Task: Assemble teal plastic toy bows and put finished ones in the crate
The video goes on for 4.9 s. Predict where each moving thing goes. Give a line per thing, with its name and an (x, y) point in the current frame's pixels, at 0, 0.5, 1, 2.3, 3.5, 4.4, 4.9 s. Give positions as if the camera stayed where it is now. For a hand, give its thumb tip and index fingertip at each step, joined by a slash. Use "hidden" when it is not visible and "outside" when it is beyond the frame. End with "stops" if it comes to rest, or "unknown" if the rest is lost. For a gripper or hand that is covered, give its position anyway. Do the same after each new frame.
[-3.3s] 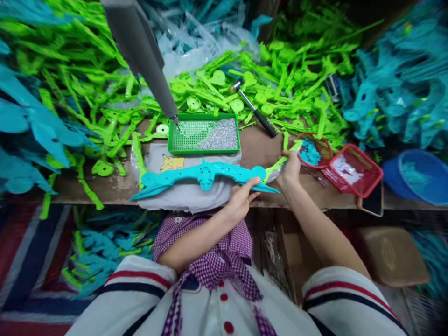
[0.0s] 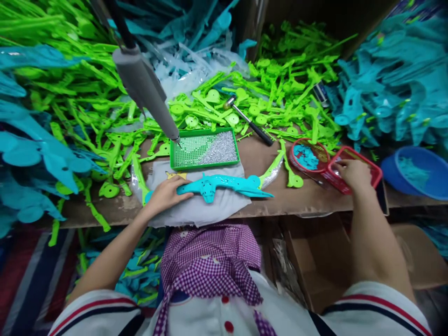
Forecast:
teal toy bow with green limbs: (208, 187) (208, 188) (208, 188) (207, 188) (206, 198) (204, 196) (205, 193)
left hand: (193, 194)/(193, 184) (192, 195)/(192, 184) (192, 195)/(193, 184) (193, 195)/(194, 185) (149, 230)/(153, 226) (122, 211)/(137, 200) (123, 204)/(136, 203)
right hand: (333, 167)/(336, 167) (335, 165)/(342, 170) (346, 155)/(349, 165) (232, 181)/(238, 184) (163, 217)/(162, 218) (166, 207)/(165, 216) (168, 203)/(165, 214)

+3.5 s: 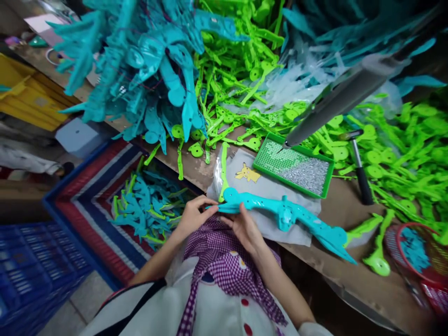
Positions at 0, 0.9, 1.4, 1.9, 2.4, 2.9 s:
teal toy bow with green limbs: (284, 213) (285, 210) (287, 208) (281, 201) stops
left hand: (217, 203)/(216, 200) (210, 174)/(219, 171) (213, 169)/(217, 173) (210, 175)/(212, 173) (212, 168)/(212, 169) (216, 162)/(214, 159)
right hand: (235, 201)/(230, 200) (238, 193)/(231, 199) (240, 191)/(232, 197) (257, 184)/(250, 169) (254, 199)/(252, 186) (403, 228)/(404, 234)

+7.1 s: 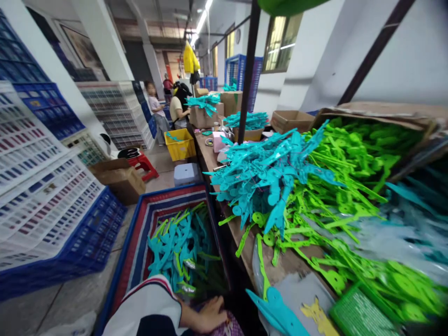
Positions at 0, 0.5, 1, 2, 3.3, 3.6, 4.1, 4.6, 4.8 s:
teal toy bow with green limbs: (290, 322) (290, 322) (290, 322) outside (290, 333) outside outside outside outside

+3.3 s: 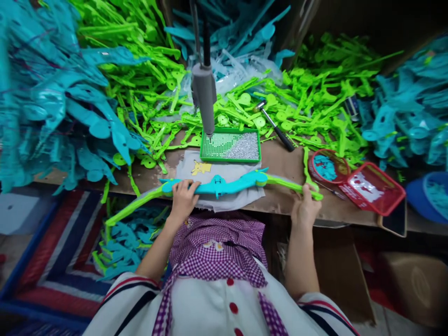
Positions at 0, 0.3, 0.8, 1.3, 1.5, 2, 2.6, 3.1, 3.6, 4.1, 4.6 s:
teal toy bow with green limbs: (218, 186) (222, 187) (222, 183) (236, 181) (237, 181) (236, 180) (224, 182) (223, 180) (219, 179) stops
small hammer with black handle: (275, 127) (275, 127) (275, 127) (275, 127) (281, 125) (281, 139) (285, 199) (292, 209) (267, 212) (281, 206) (288, 204)
left hand: (195, 193)/(200, 184) (202, 196)/(206, 187) (207, 194)/(207, 183) (217, 195)/(216, 182) (171, 200)/(163, 191) (153, 203)/(156, 207) (253, 189)/(257, 174) (254, 187)/(259, 171) (250, 188)/(254, 172) (246, 189)/(251, 176) (246, 188)/(251, 176)
right hand: (305, 184)/(307, 188) (304, 190)/(303, 195) (284, 195)/(283, 197) (272, 132)/(275, 129) (278, 128)/(280, 124) (277, 143)/(275, 145) (282, 199)/(280, 199) (285, 210)/(279, 208) (264, 211)/(261, 199) (278, 202)/(275, 208) (290, 202)/(283, 207)

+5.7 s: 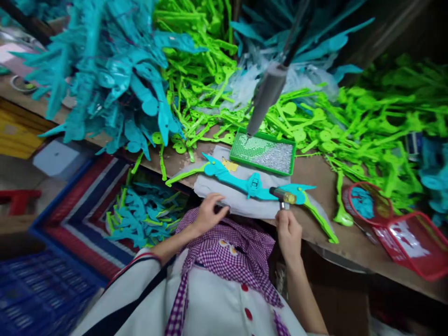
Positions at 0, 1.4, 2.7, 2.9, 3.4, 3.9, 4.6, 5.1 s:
teal toy bow with green limbs: (254, 185) (248, 185) (251, 181) (251, 183) (249, 178) (252, 187) (256, 181) (250, 177)
small hammer with black handle: (283, 215) (204, 175) (315, 145) (315, 154) stops
left hand: (229, 203)/(228, 195) (169, 177)/(175, 184) (169, 178)/(171, 184) (167, 181)/(170, 186) (142, 155)/(148, 165) (147, 160)/(147, 157) (222, 191)/(224, 175) (226, 173)/(215, 179)
right hand: (280, 208)/(275, 217) (193, 176)/(203, 176) (313, 136)/(312, 140) (280, 171)/(281, 151) (252, 184)/(254, 172) (251, 185)/(253, 182) (253, 165)/(258, 175) (228, 192)/(228, 193)

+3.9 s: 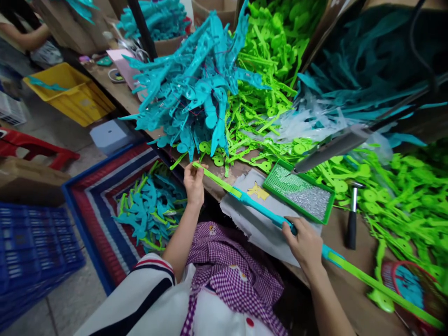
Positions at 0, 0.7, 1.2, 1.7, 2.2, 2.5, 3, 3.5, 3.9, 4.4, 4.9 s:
teal toy bow with green limbs: (289, 226) (287, 219) (287, 214) (277, 212) (279, 215) (282, 216) (283, 215) (281, 216) (281, 222) (286, 212) (290, 217)
left hand: (201, 166)/(197, 162) (249, 216)/(255, 200) (262, 200)/(246, 202) (251, 199)/(244, 198) (249, 201)/(243, 195) (255, 199)/(251, 193) (280, 207)/(285, 193) (281, 223)/(283, 216) (289, 227)/(280, 221) (296, 212)/(287, 222) (245, 200)/(249, 192)
right hand: (284, 222)/(284, 219) (291, 202)/(291, 213) (267, 223)/(263, 223) (328, 207)/(323, 203) unknown

